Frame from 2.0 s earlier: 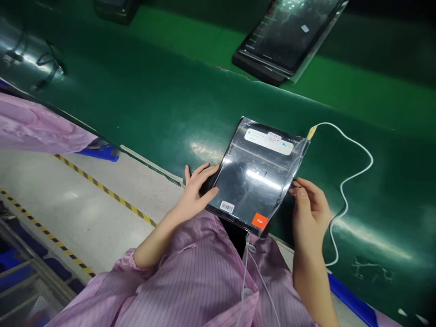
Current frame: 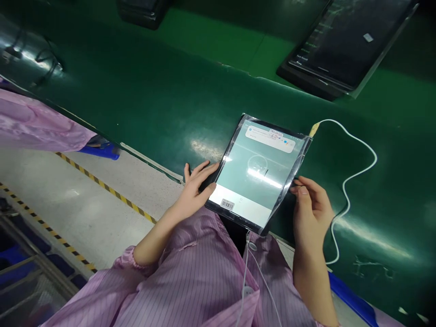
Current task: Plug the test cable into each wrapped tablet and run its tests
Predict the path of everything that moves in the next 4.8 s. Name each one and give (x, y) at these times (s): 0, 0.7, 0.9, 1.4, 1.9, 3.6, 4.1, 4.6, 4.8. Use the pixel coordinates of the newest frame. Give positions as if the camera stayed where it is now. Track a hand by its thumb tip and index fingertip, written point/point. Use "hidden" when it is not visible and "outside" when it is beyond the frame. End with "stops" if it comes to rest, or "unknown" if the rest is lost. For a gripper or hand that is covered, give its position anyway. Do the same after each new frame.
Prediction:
film-wrapped tablet with barcode label: (258, 174) (258, 174) (259, 174) (253, 178) (254, 178) (252, 176) (242, 171) stops
black tablet with small white sticker: (349, 41) (349, 41) (349, 41) (349, 41) (349, 41) outside (417, 247) (425, 248) (425, 248)
left hand: (214, 182)/(221, 166) (222, 187)/(221, 166) (217, 185)/(220, 167) (217, 185)/(218, 167) (216, 186)/(219, 168) (223, 206)/(215, 164) (220, 204)/(206, 168) unknown
right hand: (299, 186)/(296, 179) (300, 187)/(296, 180) (300, 186)/(296, 180) (301, 185)/(293, 179) (303, 182)/(294, 176) outside (421, 313)/(374, 304) (433, 263)/(399, 227) outside/(414, 258)

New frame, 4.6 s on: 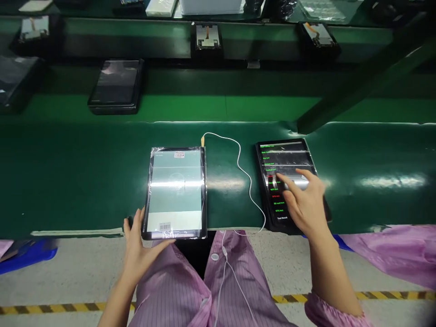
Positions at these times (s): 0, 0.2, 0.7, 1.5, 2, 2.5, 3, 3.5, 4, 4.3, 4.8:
film-wrapped tablet with barcode label: (176, 192) (176, 192) (178, 190) (178, 190) (182, 188) stops
right hand: (285, 189)/(275, 177) (303, 204)/(290, 191) (298, 213)/(286, 200) (325, 223)/(308, 206) (263, 212)/(250, 196) (249, 210)/(239, 198) (245, 208)/(236, 197) (247, 207)/(235, 195) (243, 207)/(234, 197) stops

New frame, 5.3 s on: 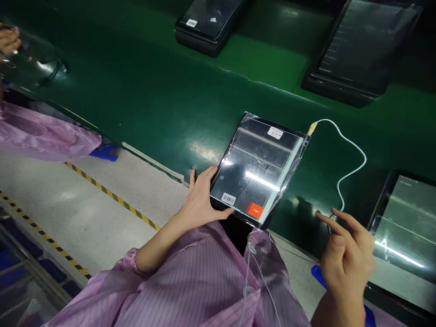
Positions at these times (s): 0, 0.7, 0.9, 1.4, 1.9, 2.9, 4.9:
film-wrapped tablet with barcode label: (258, 170) (259, 169) (258, 169) (259, 170) (258, 170) (259, 169) (246, 148)
white test cable with yellow plug: (349, 174) (349, 174) (349, 174) (349, 174) (349, 174) (370, 154) outside
left hand: (230, 208)/(219, 166) (238, 197)/(219, 169) (237, 202)/(219, 170) (238, 182)/(217, 169) (228, 189)/(218, 167) (236, 193)/(219, 169) (228, 179)/(204, 146)
right hand: (335, 237)/(314, 217) (333, 236)/(314, 216) (332, 236)/(312, 216) (331, 235)/(311, 217) (338, 194)/(320, 190) (302, 127)/(304, 135) outside

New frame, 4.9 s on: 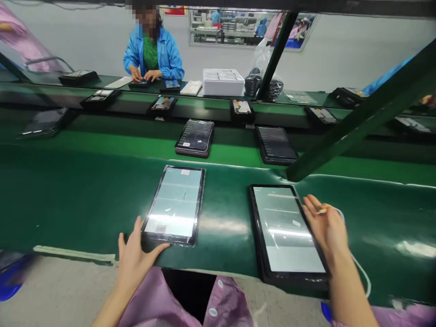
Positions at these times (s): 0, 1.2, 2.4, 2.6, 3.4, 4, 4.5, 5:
film-wrapped tablet with barcode label: (176, 203) (124, 193) stops
film-wrapped tablet with barcode and blue sticker: (196, 137) hidden (250, 220) (246, 218) (204, 214) (207, 213) stops
white test cable with yellow plug: (342, 216) (351, 233) (296, 269) (286, 266) (220, 244) (212, 238) (211, 221) (230, 206)
right hand: (329, 207)/(323, 212) (330, 218)/(325, 223) (266, 254)/(268, 258) (258, 253)/(263, 261) (199, 234)/(204, 249) (192, 231)/(200, 246) (192, 223)/(204, 241) (221, 207)/(226, 218)

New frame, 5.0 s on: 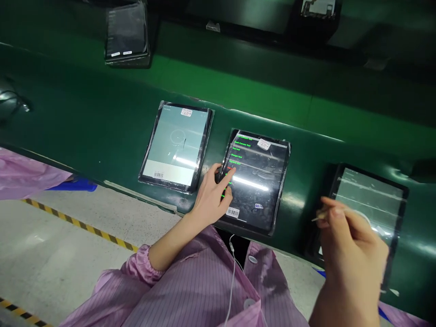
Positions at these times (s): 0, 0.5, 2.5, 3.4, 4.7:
white test cable with yellow plug: (362, 216) (310, 144) (314, 138) (312, 146) (312, 146)
left hand: (226, 187)/(237, 167) (237, 195)/(236, 167) (244, 235)/(224, 187) (238, 237)/(224, 186) (233, 220)/(220, 182)
right hand: (329, 205)/(319, 214) (312, 134)/(310, 138) (297, 149)/(287, 147) (282, 176)/(279, 164) (285, 199)/(279, 181)

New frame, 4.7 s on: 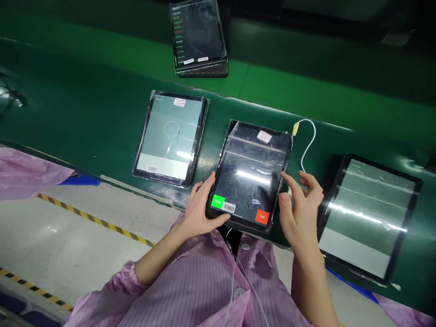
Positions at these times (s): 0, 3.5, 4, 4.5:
film-wrapped tablet with barcode and blue sticker: (251, 174) outside stops
film-wrapped tablet with two white labels: (198, 35) (266, 71) (246, 225) (250, 213)
white test cable with yellow plug: (313, 136) hidden (329, 239) (328, 231)
left hand: (228, 214)/(215, 175) (250, 89)/(240, 90) (219, 246)/(215, 244) (223, 185)/(220, 178)

